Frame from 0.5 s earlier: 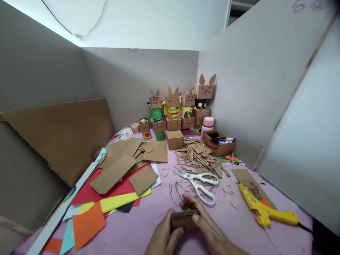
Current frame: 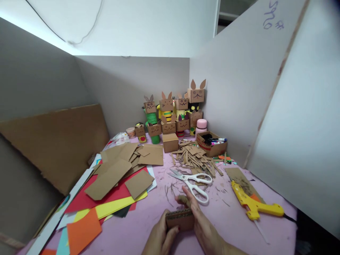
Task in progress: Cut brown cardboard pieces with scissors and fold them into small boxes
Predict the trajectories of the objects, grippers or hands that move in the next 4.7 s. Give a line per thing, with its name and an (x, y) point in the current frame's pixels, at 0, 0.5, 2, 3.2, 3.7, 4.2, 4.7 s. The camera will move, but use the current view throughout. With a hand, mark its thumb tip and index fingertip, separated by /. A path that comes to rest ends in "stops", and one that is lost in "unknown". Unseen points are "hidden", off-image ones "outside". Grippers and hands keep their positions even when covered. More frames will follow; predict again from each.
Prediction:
stack of brown cardboard squares: (180, 220) (179, 220) (175, 215) (178, 224) (174, 215) (181, 228) (188, 215)
left hand: (177, 224)/(178, 216) (177, 227)/(179, 215) (178, 223)/(176, 213) (174, 235)/(173, 232) (175, 226)/(176, 205) (181, 234)/(183, 212) (174, 222)/(178, 234)
right hand: (195, 202)/(184, 188) (193, 213)/(182, 193) (185, 210)/(178, 207) (181, 216)/(177, 209) (192, 205)/(182, 197) (182, 218)/(178, 215) (188, 206)/(185, 208)

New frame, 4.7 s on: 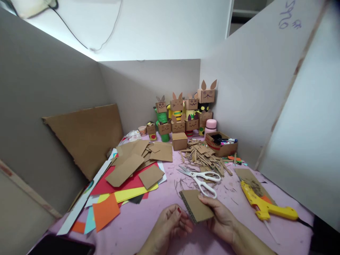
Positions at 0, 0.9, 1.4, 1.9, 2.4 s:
stack of brown cardboard squares: (197, 205) (179, 206) (177, 205) (179, 209) (148, 194)
left hand: (183, 208)/(187, 219) (178, 202)/(182, 195) (175, 199)/(180, 196) (179, 203)/(180, 192) (147, 190)/(147, 185)
right hand: (197, 197)/(193, 199) (200, 192)/(193, 200) (195, 196)/(192, 210) (192, 201)/(191, 212) (193, 197)/(191, 201)

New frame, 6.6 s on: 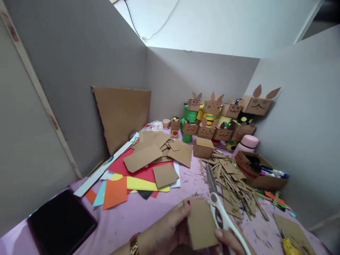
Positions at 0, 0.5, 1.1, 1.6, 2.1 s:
stack of brown cardboard squares: (201, 223) (208, 224) (200, 236) (214, 237) (205, 209)
left hand: (195, 207)/(207, 205) (199, 216)/(195, 213) (200, 210)/(189, 215) (207, 231)/(200, 215) (188, 213)/(196, 218)

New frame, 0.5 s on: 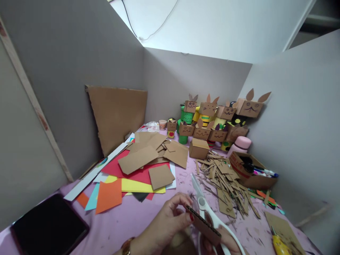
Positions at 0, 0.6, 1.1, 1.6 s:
stack of brown cardboard squares: (203, 225) (196, 237) (210, 238) (200, 210)
left hand: (195, 217)/(191, 214) (195, 212)/(185, 216) (202, 232)/(196, 216) (184, 214)/(192, 219)

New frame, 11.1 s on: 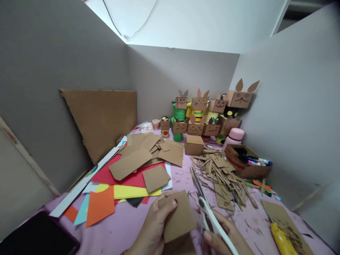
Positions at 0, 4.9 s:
stack of brown cardboard squares: (177, 215) (174, 205)
left hand: (178, 201)/(177, 197) (180, 205)/(173, 184)

